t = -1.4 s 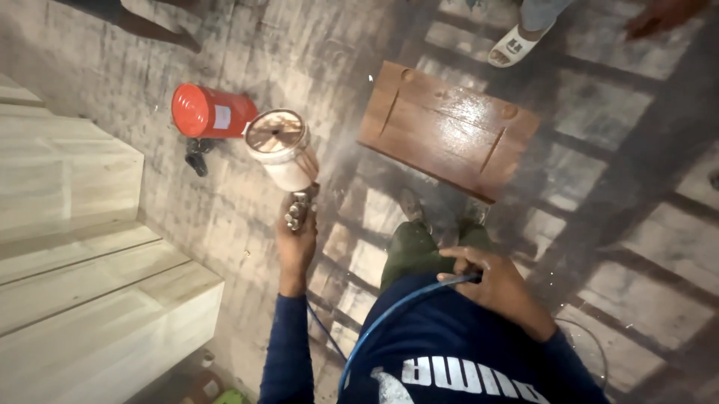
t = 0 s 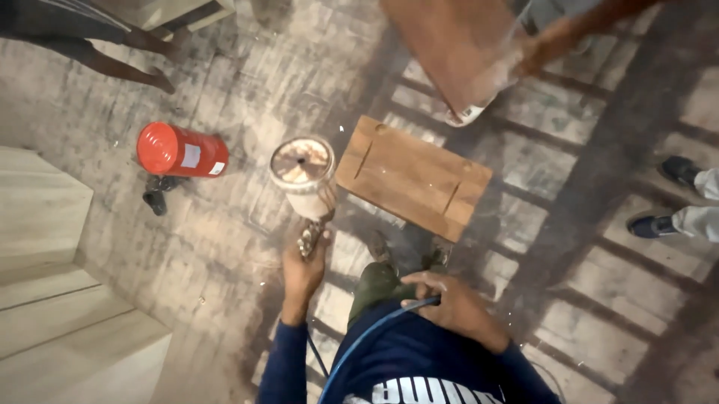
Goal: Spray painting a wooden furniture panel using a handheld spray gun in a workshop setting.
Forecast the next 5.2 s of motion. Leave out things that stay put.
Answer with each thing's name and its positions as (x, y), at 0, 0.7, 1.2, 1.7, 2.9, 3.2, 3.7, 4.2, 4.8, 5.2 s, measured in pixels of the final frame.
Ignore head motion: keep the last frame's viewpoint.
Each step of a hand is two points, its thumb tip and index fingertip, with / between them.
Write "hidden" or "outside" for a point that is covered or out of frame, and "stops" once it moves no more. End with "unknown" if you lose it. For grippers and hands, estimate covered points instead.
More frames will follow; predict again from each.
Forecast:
spray gun with white paint cup: (309, 196) (411, 169) (314, 147) (382, 182) (311, 191) (392, 215) (309, 202) (340, 212) (392, 236) (288, 204)
blue air hose: (368, 329) (372, 313) (373, 311) (376, 314) (372, 319) (373, 323) (369, 324) (373, 330) stops
left hand: (326, 238)/(318, 222) (402, 215)/(402, 206) (331, 190)/(321, 175) (386, 224)/(382, 218) (328, 228)/(324, 214) (390, 255)/(389, 243) (325, 242)/(318, 227) (350, 254)/(346, 244) (386, 276)/(382, 257) (308, 246)/(303, 232)
right hand: (406, 308)/(405, 281) (417, 294)/(419, 268) (417, 294)/(420, 268) (420, 296)/(421, 267) (416, 300)/(415, 271) (417, 301)/(416, 272) (415, 302)/(414, 274) (416, 306)/(416, 276) (415, 311)/(413, 279) (419, 312)/(419, 282)

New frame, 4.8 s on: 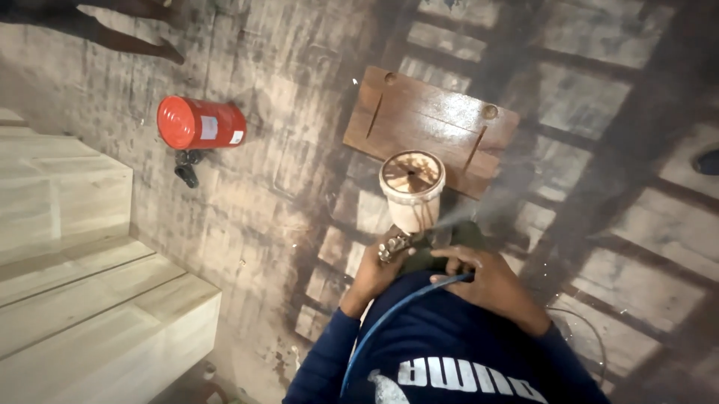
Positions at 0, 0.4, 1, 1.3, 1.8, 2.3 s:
spray gun with white paint cup: (410, 208) (299, 179) (425, 223) (395, 218) (382, 206) (367, 188)
blue air hose: (393, 309) (394, 311) (390, 316) (389, 318) (388, 297) (393, 294)
left hand: (405, 249)/(400, 230) (322, 222)/(316, 207) (412, 262)/(413, 239) (400, 262)/(400, 245) (393, 250)/(391, 233) (374, 231)/(370, 211)
right hand: (434, 287)/(433, 254) (439, 288)/(439, 257) (434, 291)/(427, 257) (430, 292)/(425, 261) (415, 281)/(412, 249) (426, 277)/(428, 247)

